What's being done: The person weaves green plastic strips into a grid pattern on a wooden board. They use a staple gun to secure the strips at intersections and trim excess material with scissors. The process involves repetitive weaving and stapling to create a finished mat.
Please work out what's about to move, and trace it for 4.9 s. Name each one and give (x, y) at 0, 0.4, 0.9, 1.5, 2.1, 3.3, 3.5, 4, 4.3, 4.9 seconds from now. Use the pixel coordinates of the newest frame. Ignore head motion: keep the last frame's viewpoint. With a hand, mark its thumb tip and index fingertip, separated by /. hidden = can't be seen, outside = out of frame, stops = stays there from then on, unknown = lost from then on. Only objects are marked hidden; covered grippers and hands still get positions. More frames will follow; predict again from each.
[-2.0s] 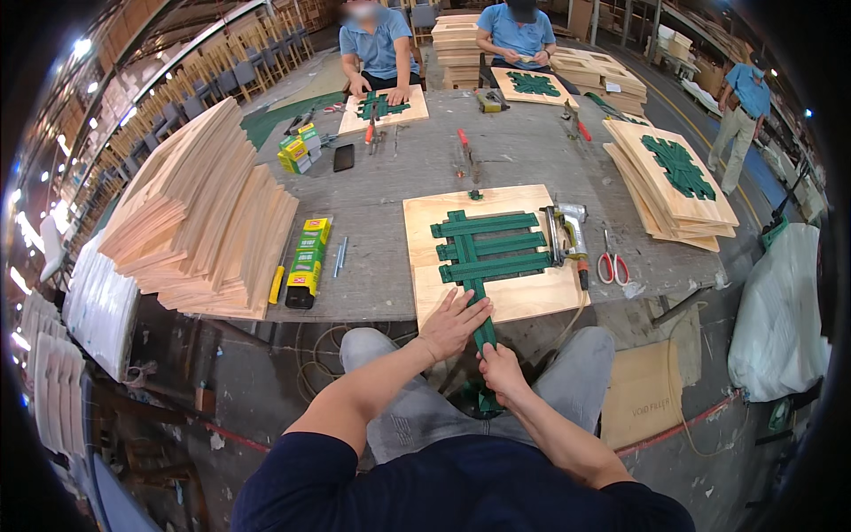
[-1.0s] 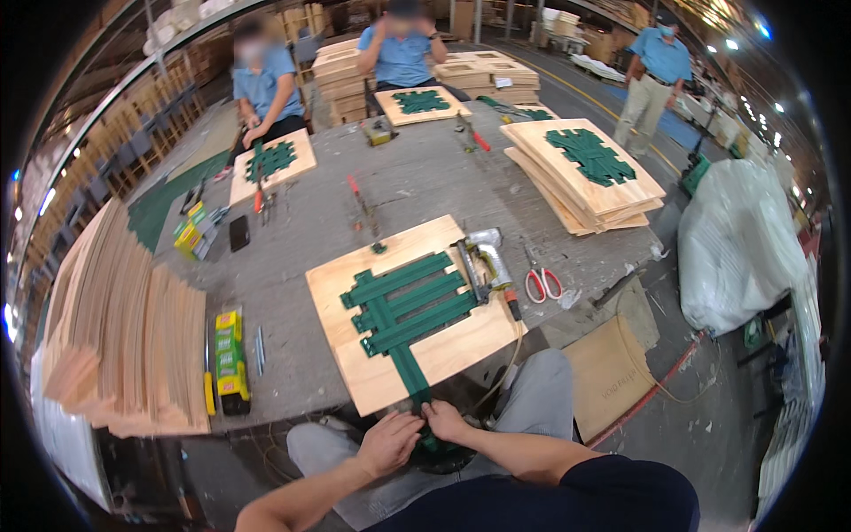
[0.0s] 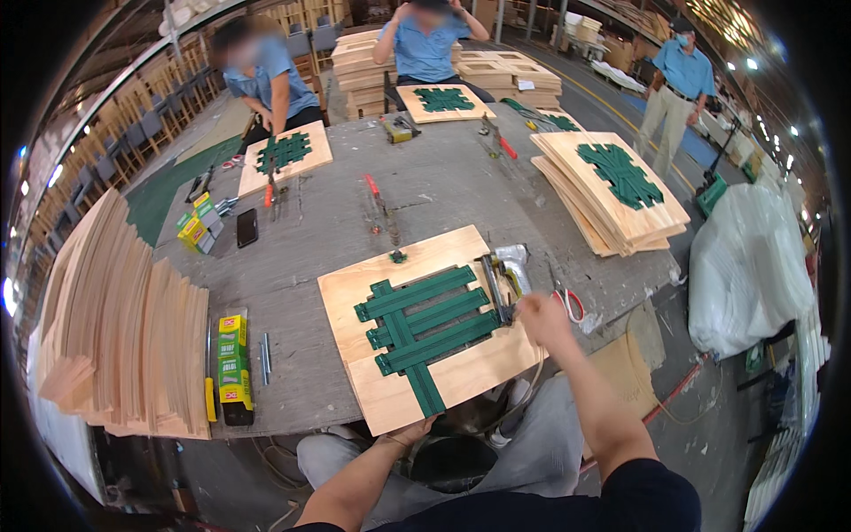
pneumatic staple gun: (509, 277) (526, 277) (489, 386) (452, 402) (443, 413) (455, 402) (453, 403) (437, 408) (447, 406) (541, 332)
long green webbing strip: (428, 396) (444, 393) (449, 390) (456, 391) (450, 386) (419, 400) (418, 402) (418, 399) (415, 395) (434, 383)
left hand: (443, 410)/(438, 385) (418, 393)/(431, 379) (455, 407)/(451, 386) (422, 388)/(436, 379) (456, 405)/(448, 387) (417, 334)/(432, 343) (416, 335)/(431, 343) (415, 334)/(430, 342) (410, 334)/(426, 341) (436, 401)/(425, 385)
right hand: (520, 308)/(523, 307) (520, 276)/(523, 267) (484, 372)/(492, 367) (448, 397)/(453, 400) (436, 402)/(441, 399) (442, 389)/(448, 383) (440, 391)/(447, 385) (430, 396)/(434, 389) (435, 390)/(442, 385) (519, 303)/(519, 311)

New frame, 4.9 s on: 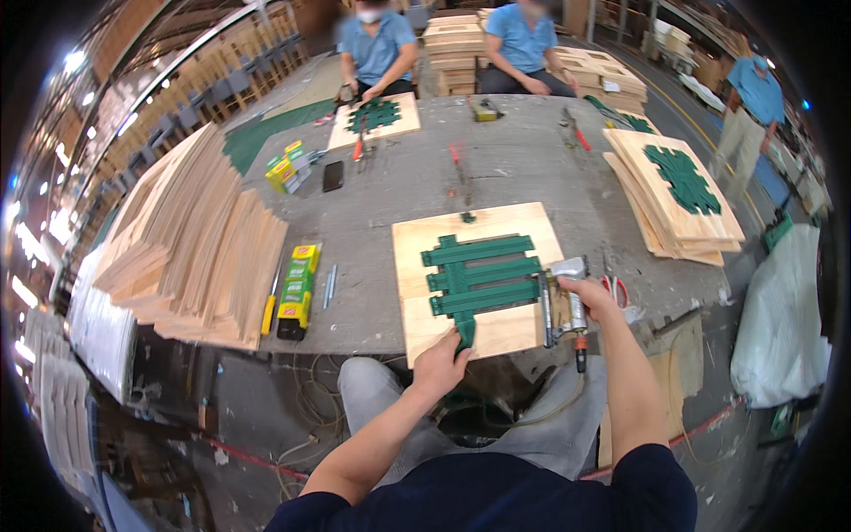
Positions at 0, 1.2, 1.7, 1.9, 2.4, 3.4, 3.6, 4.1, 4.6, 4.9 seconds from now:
pneumatic staple gun: (566, 301) (561, 289) (561, 289) (561, 289) (561, 289) (596, 278) stops
red-handled scissors: (612, 283) (526, 316) (500, 323) (487, 325) (598, 275) hidden hidden hidden (589, 290) (589, 290)
long green webbing strip: (464, 332) (442, 349) (438, 349) (436, 350) (440, 387) (430, 387) (435, 409) (479, 322) (508, 340) (501, 315)
left hand: (463, 349)/(456, 334) (440, 287)/(448, 299) (440, 294)/(449, 308) (446, 296)/(453, 310) (426, 376)/(434, 378) (406, 352)/(417, 368) (426, 373)/(431, 374) (475, 280)/(469, 252) (498, 297)/(494, 292) (500, 300)/(495, 295)
right hand: (551, 276)/(552, 286) (531, 331)/(534, 304) (502, 332)/(500, 312) (491, 330)/(489, 312) (586, 284)/(603, 271) (596, 277)/(609, 268) (586, 280)/(594, 271) (481, 369)/(479, 366) (523, 370)/(530, 358) (503, 319)/(497, 312)

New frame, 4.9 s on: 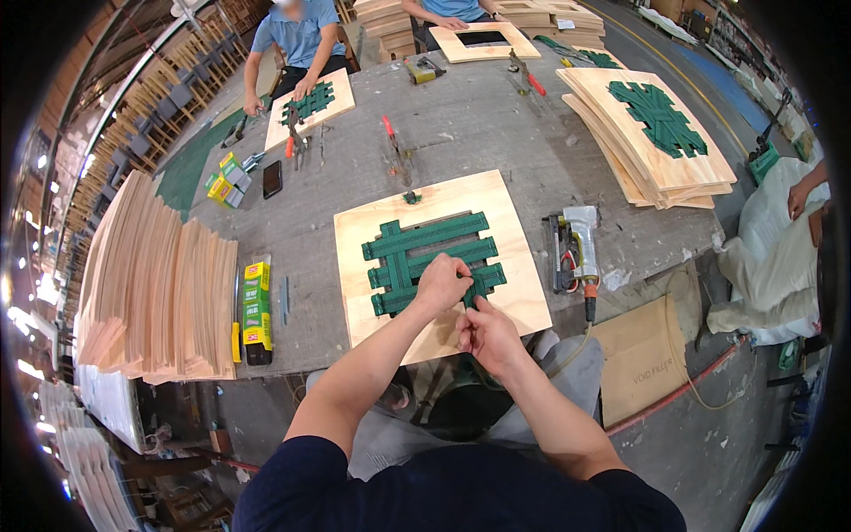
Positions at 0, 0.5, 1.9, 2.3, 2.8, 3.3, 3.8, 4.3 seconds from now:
long green webbing strip: (472, 299) (483, 343) (474, 330) (467, 278) (471, 306) (475, 309) (481, 310) (483, 313)
left hand: (470, 282)/(464, 276) (472, 266)/(467, 263) (456, 219)/(454, 218) (434, 195)/(432, 196) (448, 209)/(443, 198) (449, 208)/(450, 216) (454, 215)/(450, 215) (455, 226)/(453, 211)
right hand: (472, 308)/(467, 297) (502, 263)/(482, 279) (486, 217)/(460, 223) (460, 287)/(456, 286) (472, 226)/(472, 213) (463, 209)/(463, 203) stops

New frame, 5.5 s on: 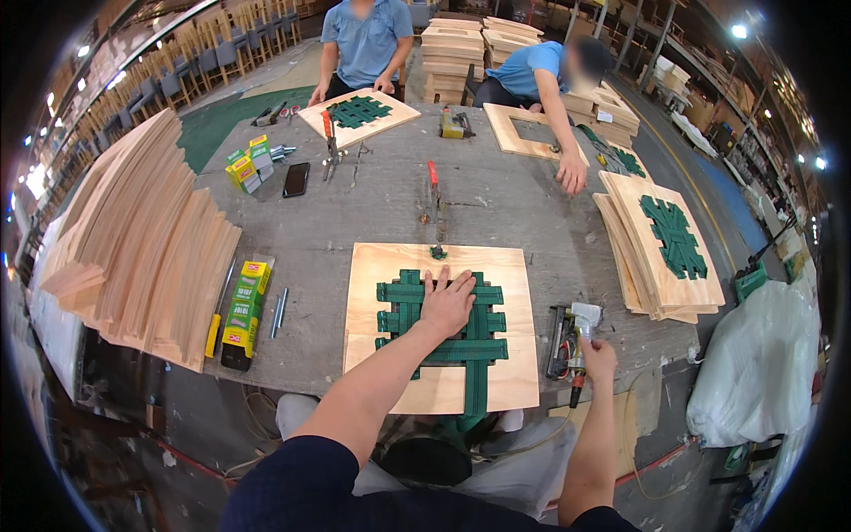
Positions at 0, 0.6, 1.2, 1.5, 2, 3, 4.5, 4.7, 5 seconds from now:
pneumatic staple gun: (574, 339) (580, 328) (499, 288) (493, 287) (486, 286) (495, 285) (554, 321) stops
long green webbing strip: (476, 376) (469, 375) (477, 377) (477, 377) (479, 377) (472, 377) (480, 391) (480, 397) (479, 408)
left hand: (472, 296)/(472, 275) (463, 295)/(464, 272) (471, 296)/(471, 273) (471, 296)/(470, 273) (464, 297)/(467, 283) (459, 304)/(462, 296) (458, 455)/(450, 450) (457, 418)/(476, 393) (460, 406)/(492, 380)
right hand: (581, 337)/(589, 340) (580, 302)/(583, 307) (484, 260)/(489, 269) (478, 265)/(485, 267) (470, 268)/(478, 268) (476, 265)/(485, 268) (477, 395)/(465, 406) (475, 402)/(463, 414) (475, 414)/(464, 428)

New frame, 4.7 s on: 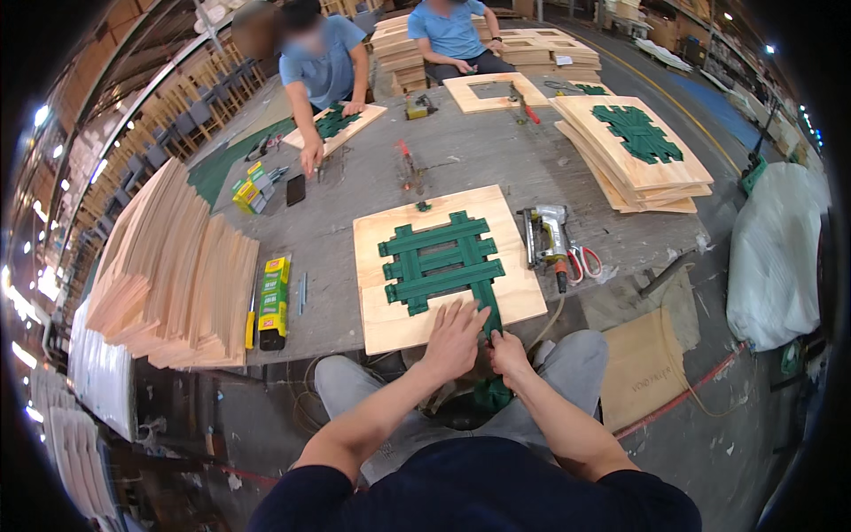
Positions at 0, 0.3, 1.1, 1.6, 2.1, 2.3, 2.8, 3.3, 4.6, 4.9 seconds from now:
pneumatic staple gun: (548, 237) (548, 237) (548, 237) (548, 237) (548, 237) (548, 237) (548, 237) (548, 237) (515, 313) (513, 313)
long green webbing strip: (491, 317) (494, 328) (497, 341) (501, 344) (500, 346) (499, 339) (491, 319) (488, 319) (503, 320) (504, 320)
left hand: (475, 342)/(485, 313) (478, 333)/(498, 299) (480, 333)/(502, 312) (486, 338)/(505, 315) (485, 341)/(504, 316) (485, 348)/(506, 325) (501, 334)/(508, 334) (500, 336)/(499, 326) (511, 339)/(506, 327) (511, 339)/(508, 327)
right hand: (493, 329)/(485, 343) (495, 340)/(488, 355) (502, 355)/(495, 371) (508, 362)/(504, 379) (503, 366)/(502, 382) (498, 358)/(497, 372) (493, 353)/(493, 364) (537, 289)/(540, 294) (500, 307)/(504, 312) (497, 308)/(502, 314)

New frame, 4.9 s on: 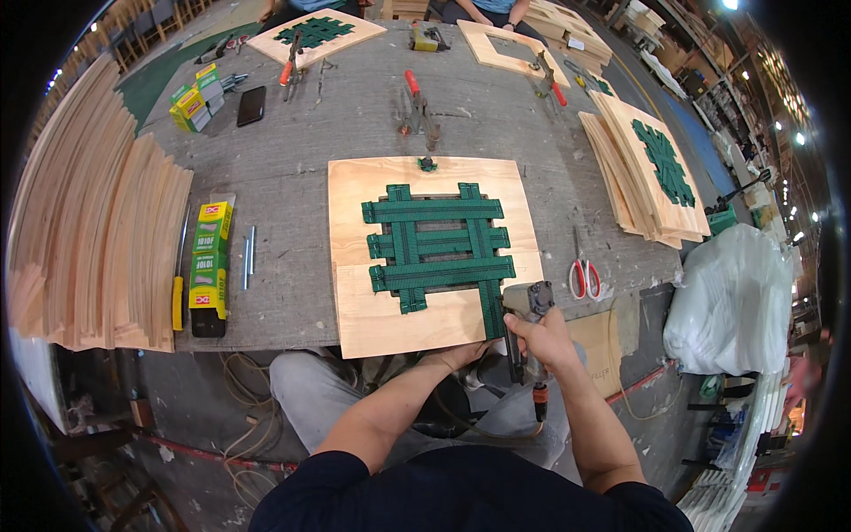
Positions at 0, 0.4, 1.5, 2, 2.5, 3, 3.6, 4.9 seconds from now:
pneumatic staple gun: (527, 329) (515, 334) (594, 380) (603, 372) (600, 404) (603, 398) (632, 368) (630, 372)
strip of staples: (246, 263) (246, 263) (246, 263) (246, 263) (246, 263) (235, 274) (589, 370) hidden
left hand: (497, 339)/(493, 323) (494, 337)/(487, 329) (541, 370)/(551, 371) (508, 395)/(517, 363) (256, 275)/(243, 271) (235, 284)/(230, 282) (515, 373)/(512, 369) (599, 391)/(608, 362)
right hand: (507, 317)/(510, 324) (494, 321)/(500, 317) (624, 360)/(584, 322) (645, 344)/(616, 338) (636, 381)/(619, 376) (638, 375)/(620, 368) (664, 364)/(626, 326) (654, 362)/(635, 332)

